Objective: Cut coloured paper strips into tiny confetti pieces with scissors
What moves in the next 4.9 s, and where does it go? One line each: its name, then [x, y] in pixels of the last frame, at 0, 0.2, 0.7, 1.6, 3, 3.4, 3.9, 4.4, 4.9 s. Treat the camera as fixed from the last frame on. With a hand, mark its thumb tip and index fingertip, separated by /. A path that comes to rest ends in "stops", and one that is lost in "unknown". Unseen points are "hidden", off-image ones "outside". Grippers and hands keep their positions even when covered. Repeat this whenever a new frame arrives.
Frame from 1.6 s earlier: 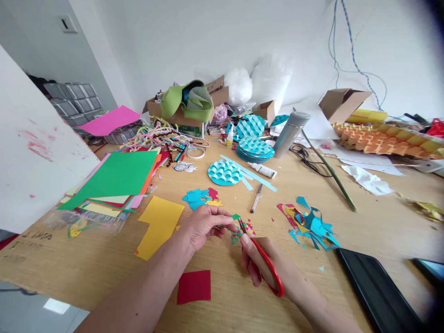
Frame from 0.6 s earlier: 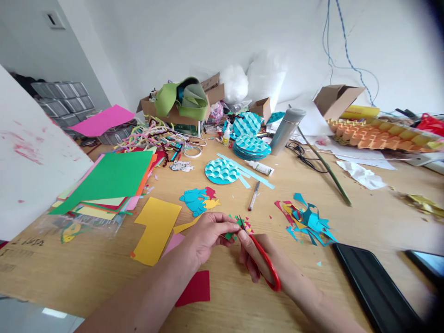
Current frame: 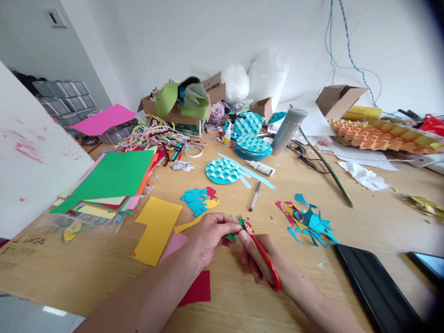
small green paper strip: [241, 223] [241, 223] [241, 223] [234, 220] [234, 227] [234, 227] [234, 227] [233, 227] [232, 223]
left hand: [244, 227]/[238, 228] [244, 227]/[238, 228] [245, 227]/[239, 228] [238, 221]/[232, 222] [235, 228]/[231, 228] [234, 228]/[231, 228] [233, 229]/[230, 229] [234, 229]/[231, 229] [233, 223]/[228, 224]
right hand: [237, 229]/[244, 263] [236, 230]/[246, 265] [235, 230]/[246, 262] [236, 234]/[245, 269] [233, 241]/[246, 274] [232, 243]/[248, 273] [231, 243]/[249, 271] [230, 244]/[251, 269] [230, 241]/[251, 267]

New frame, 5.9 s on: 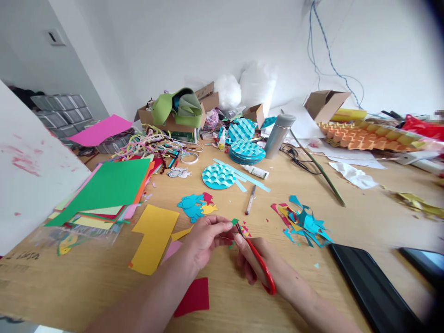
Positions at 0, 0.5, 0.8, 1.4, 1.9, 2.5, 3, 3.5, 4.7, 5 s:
right hand: [233, 234]/[242, 270] [234, 232]/[241, 266] [234, 233]/[242, 266] [233, 233]/[241, 265] [232, 231]/[241, 264] [231, 231]/[244, 263] [233, 232]/[243, 265] [233, 238]/[242, 274] [228, 246]/[244, 273] [228, 246]/[245, 274]

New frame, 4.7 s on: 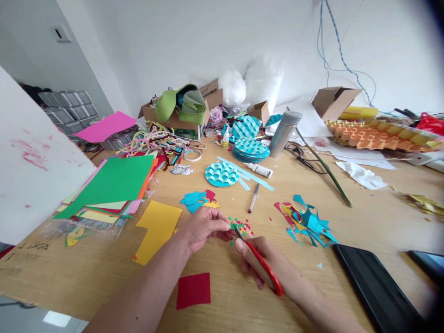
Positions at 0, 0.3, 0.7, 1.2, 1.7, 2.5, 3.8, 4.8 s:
right hand: [230, 243]/[246, 270] [231, 243]/[247, 271] [231, 241]/[247, 272] [230, 247]/[248, 272] [230, 247]/[248, 271] [230, 245]/[248, 269] [235, 233]/[242, 267] [235, 231]/[242, 264]

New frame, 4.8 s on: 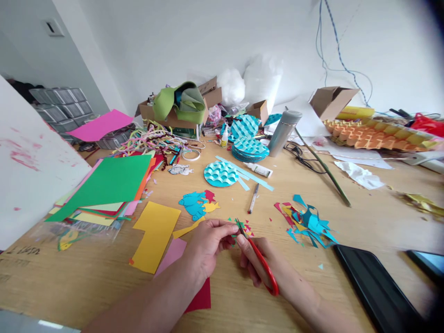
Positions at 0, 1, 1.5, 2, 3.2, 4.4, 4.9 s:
left hand: [240, 227]/[236, 227] [239, 227]/[237, 228] [235, 222]/[230, 221] [233, 221]/[231, 223] [236, 229]/[234, 233] [234, 225]/[231, 228] [233, 228]/[228, 229]
right hand: [235, 234]/[243, 267] [234, 232]/[246, 265] [234, 237]/[244, 269] [234, 238]/[245, 273] [233, 243]/[245, 275] [232, 239]/[253, 273] [234, 246]/[257, 281]

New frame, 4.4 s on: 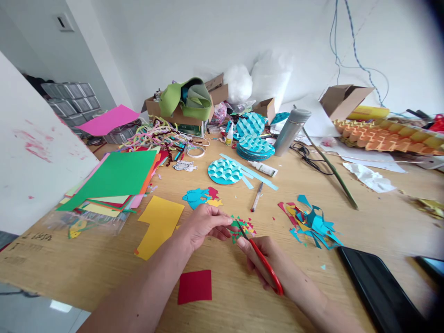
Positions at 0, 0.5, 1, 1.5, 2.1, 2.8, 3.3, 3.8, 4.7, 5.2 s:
red-handled scissors: [260, 256] [261, 258] [264, 254] [263, 252] [262, 252] [261, 251] [261, 251] [261, 251] [268, 239] [270, 237]
small green paper strip: [234, 223] [235, 224] [239, 217] [244, 219] [244, 220] [243, 220] [244, 220] [243, 220] [242, 230] [244, 230]
left hand: [237, 221]/[234, 225] [236, 224]/[231, 225] [239, 217]/[236, 218] [243, 220]/[239, 223] [246, 222]/[242, 225] [246, 223]/[242, 226] [245, 223]/[242, 226] [244, 222]/[243, 224] [248, 231]/[242, 234] [249, 235]/[243, 237]
right hand: [235, 235]/[254, 268] [237, 242]/[259, 277] [242, 232]/[244, 267] [242, 228]/[243, 262] [240, 228]/[244, 263] [240, 229]/[244, 262] [240, 230]/[244, 263] [239, 229]/[245, 262] [244, 229]/[248, 244] [246, 228]/[249, 241]

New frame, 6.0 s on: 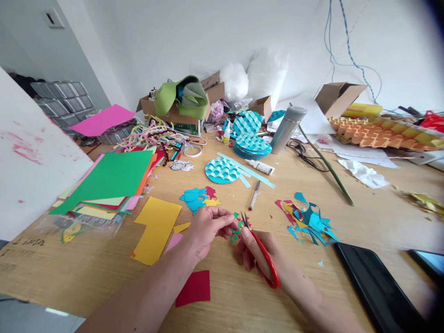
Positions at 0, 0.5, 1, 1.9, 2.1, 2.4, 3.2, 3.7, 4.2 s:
red-handled scissors: [261, 247] [272, 235] [272, 235] [259, 249] [258, 250] stops
small green paper strip: [236, 216] [245, 225] [246, 227] [238, 216] stops
left hand: [240, 216]/[235, 221] [246, 225]/[244, 230] [248, 228]/[245, 234] [239, 217]/[236, 224] stops
right hand: [239, 229]/[241, 262] [246, 221]/[250, 240] [246, 224]/[250, 236] [236, 229]/[240, 261] [236, 231]/[240, 261] [234, 231]/[240, 263] [233, 233]/[243, 260] [232, 232]/[245, 260] [228, 236]/[244, 260]

